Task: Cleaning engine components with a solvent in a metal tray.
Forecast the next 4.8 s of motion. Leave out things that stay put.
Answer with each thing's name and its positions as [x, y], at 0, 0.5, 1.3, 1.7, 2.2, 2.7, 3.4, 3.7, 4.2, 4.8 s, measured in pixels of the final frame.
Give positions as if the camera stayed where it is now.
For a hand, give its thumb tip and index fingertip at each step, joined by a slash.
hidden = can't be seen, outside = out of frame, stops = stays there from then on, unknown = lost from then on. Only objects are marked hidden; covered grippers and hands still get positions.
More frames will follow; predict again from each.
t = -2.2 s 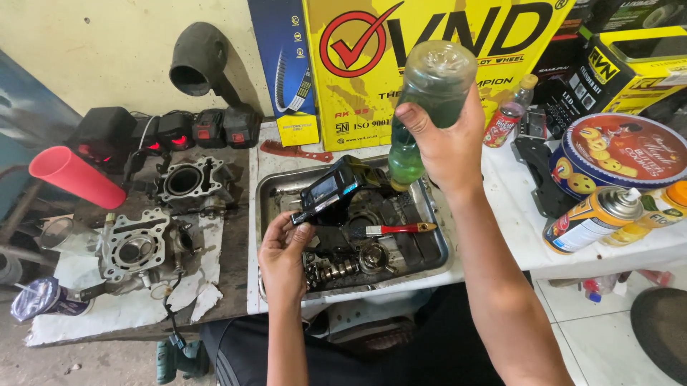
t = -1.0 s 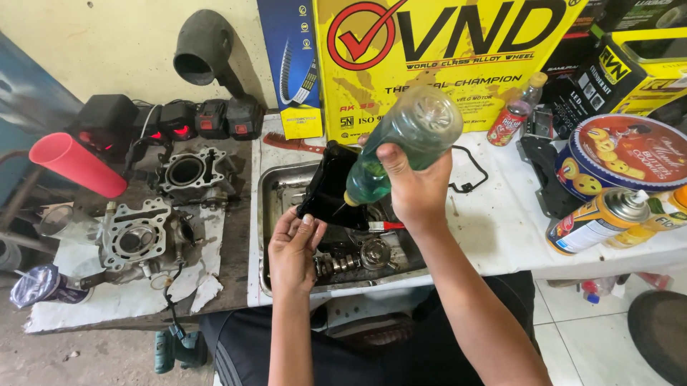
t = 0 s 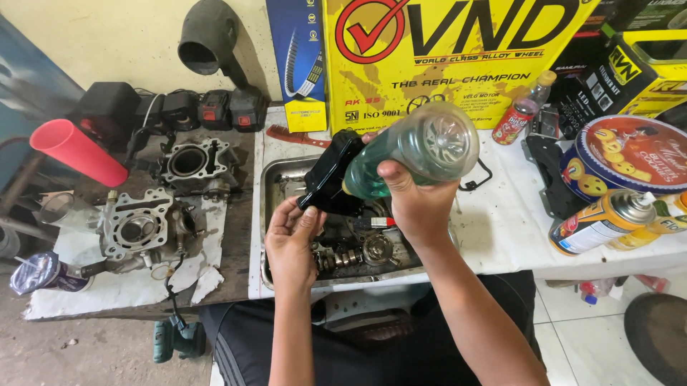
clear plastic bottle of green solvent: [410, 152] [398, 166] [426, 169] [438, 177] [427, 181] [433, 176] [427, 178] [452, 175] [468, 174] [491, 151]
black engine valve cover: [335, 175] [334, 169] [342, 159] [341, 158] [343, 159] [342, 159] [341, 160] [342, 160] [348, 161] [360, 173]
left hand: [312, 208]/[300, 198] [315, 207]/[301, 196] [315, 209]/[298, 196] [312, 205]/[298, 195] [313, 206]/[298, 196] [314, 204]/[298, 194] [313, 202]/[297, 192] [309, 201]/[297, 192] [321, 203]/[307, 193] [340, 204]/[351, 192]
right hand: [380, 173]/[419, 116] [352, 182]/[376, 137] [396, 179]/[439, 135] [418, 185]/[456, 132] [396, 198]/[433, 148] [410, 191]/[447, 138] [393, 187]/[431, 142] [422, 181]/[464, 139] [442, 179]/[483, 141] [475, 154]/[506, 120]

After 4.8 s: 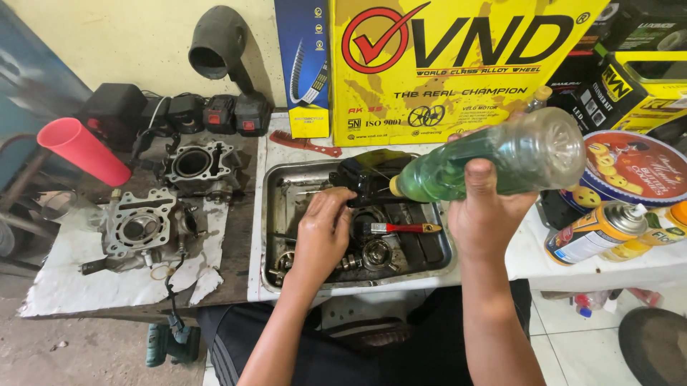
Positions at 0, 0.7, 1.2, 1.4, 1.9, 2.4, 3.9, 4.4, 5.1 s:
clear plastic bottle of green solvent: [494, 161] [471, 154] [433, 147] [419, 148] [429, 146] [435, 146] [442, 148] [457, 149] [483, 151]
black engine valve cover: [365, 179] [368, 177] [368, 180] [365, 180] [362, 175] [364, 174] [366, 171] [369, 196] [384, 204]
left hand: [345, 208]/[356, 197] [359, 204]/[368, 194] [368, 205]/[380, 196] [369, 205]/[379, 195] [364, 203]/[377, 198] [363, 205]/[374, 200] [365, 201]/[374, 196] [375, 209]/[378, 200] [369, 192]/[370, 170]
right hand: [479, 163]/[509, 132] [450, 156]/[490, 125] [397, 165]/[448, 110] [377, 170]/[422, 115] [389, 163]/[434, 112] [396, 163]/[445, 113] [406, 161]/[452, 114] [418, 159]/[466, 118] [504, 137]/[521, 132]

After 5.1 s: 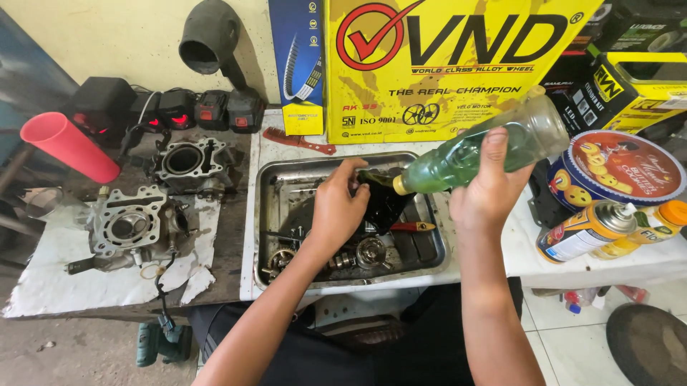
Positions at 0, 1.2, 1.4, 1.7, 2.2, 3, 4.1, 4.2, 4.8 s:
clear plastic bottle of green solvent: [480, 148] [489, 166] [491, 165] [474, 148] [469, 130] [456, 133] [430, 142] stops
black engine valve cover: [380, 202] [359, 212] [364, 213] [360, 204] [363, 195] [370, 192] [363, 196] stops
left hand: [365, 190]/[365, 167] [360, 188]/[365, 182] [351, 191]/[351, 181] [349, 179]/[344, 171] [352, 179]/[348, 170] [358, 180]/[354, 170] [360, 180]/[354, 169] [361, 179]/[355, 168] [357, 175]/[352, 164]
right hand: [502, 134]/[519, 129] [510, 146]/[516, 145] [513, 147]/[518, 144] [479, 137]/[494, 131] [453, 120]/[492, 108] [427, 130]/[468, 108] [390, 158]/[420, 116] stops

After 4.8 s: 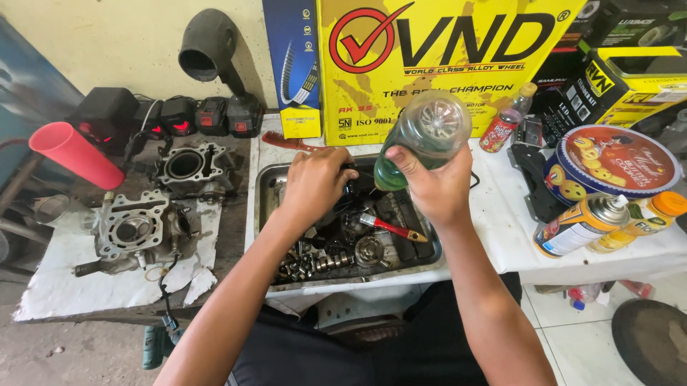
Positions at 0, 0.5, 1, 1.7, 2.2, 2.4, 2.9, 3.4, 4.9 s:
clear plastic bottle of green solvent: [423, 139] [434, 133] [426, 140] [415, 148] [404, 154] [401, 157] [411, 148] [400, 148] [374, 165]
black engine valve cover: [359, 193] [358, 192] [353, 195] [349, 194] [344, 186] [343, 185] [343, 182] [342, 189] [343, 198]
left hand: [353, 175]/[348, 165] [349, 174]/[345, 165] [344, 169]/[337, 163] [334, 163]/[330, 160] [325, 159]/[323, 158] [323, 157]/[320, 158] [318, 158]/[315, 159] [327, 162]/[319, 166] [336, 169]/[328, 173]
right hand: [382, 156]/[415, 116] [394, 142]/[436, 102] [387, 152]/[423, 112] [380, 159]/[406, 124] [371, 165]/[394, 133] [364, 169]/[389, 136] [375, 161]/[405, 124] [363, 161]/[387, 127] [341, 186]/[367, 141]

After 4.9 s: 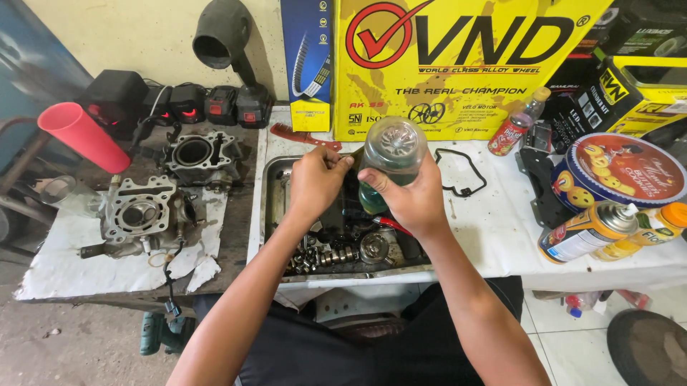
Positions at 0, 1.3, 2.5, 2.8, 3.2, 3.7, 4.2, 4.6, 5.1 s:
clear plastic bottle of green solvent: [391, 161] [417, 145] [414, 151] [424, 146] [416, 155] [450, 130] [441, 140] [445, 138] [446, 144]
left hand: [348, 164]/[340, 167] [350, 166]/[349, 162] [337, 166]/[339, 159] [339, 164]/[341, 158] [336, 161]/[339, 156] [331, 163]/[335, 157] [332, 164]/[336, 157] [334, 164]/[337, 157] [327, 166]/[330, 160]
right hand: [357, 179]/[384, 136] [380, 158]/[409, 120] [379, 168]/[403, 126] [386, 161]/[411, 123] [383, 172]/[405, 137] [413, 135]/[445, 100] [406, 148]/[431, 112] [407, 146]/[435, 108] [412, 152]/[438, 117]

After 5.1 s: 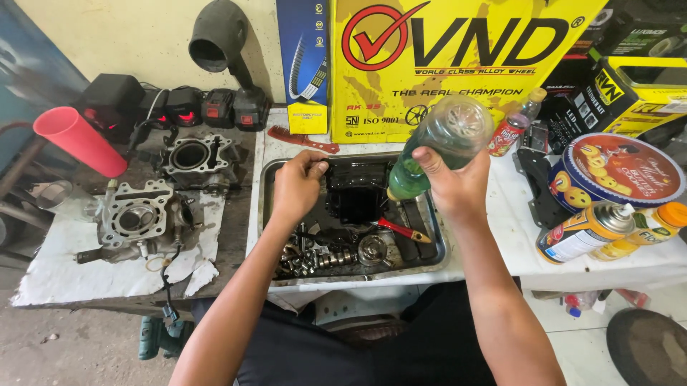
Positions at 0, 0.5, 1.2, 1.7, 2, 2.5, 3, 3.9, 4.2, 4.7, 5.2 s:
clear plastic bottle of green solvent: [441, 145] [436, 141] [436, 131] [419, 136] [419, 137] [419, 138] [412, 137] [391, 152] [424, 132] [440, 129] [443, 129]
black engine valve cover: [356, 191] [358, 194] [362, 195] [372, 206] [371, 210] [369, 213] [367, 213] [357, 215] [358, 208] [357, 200] [355, 201]
left hand: [323, 168]/[326, 161] [332, 169]/[334, 163] [340, 176]/[341, 167] [358, 185]/[357, 175] [359, 189]/[358, 179] [356, 188]/[354, 180] [357, 186]/[351, 180] [348, 183]/[342, 181] [339, 185]/[337, 179] [326, 188]/[325, 181] [325, 190]/[325, 180]
right hand: [407, 153]/[433, 119] [403, 145]/[427, 110] [399, 143]/[428, 106] [389, 143]/[412, 110] [391, 141]/[417, 108] [392, 141]/[417, 110] [381, 142]/[404, 111] [356, 165]/[378, 131] [396, 130]/[424, 102] [410, 133]/[445, 97] [414, 129]/[454, 95]

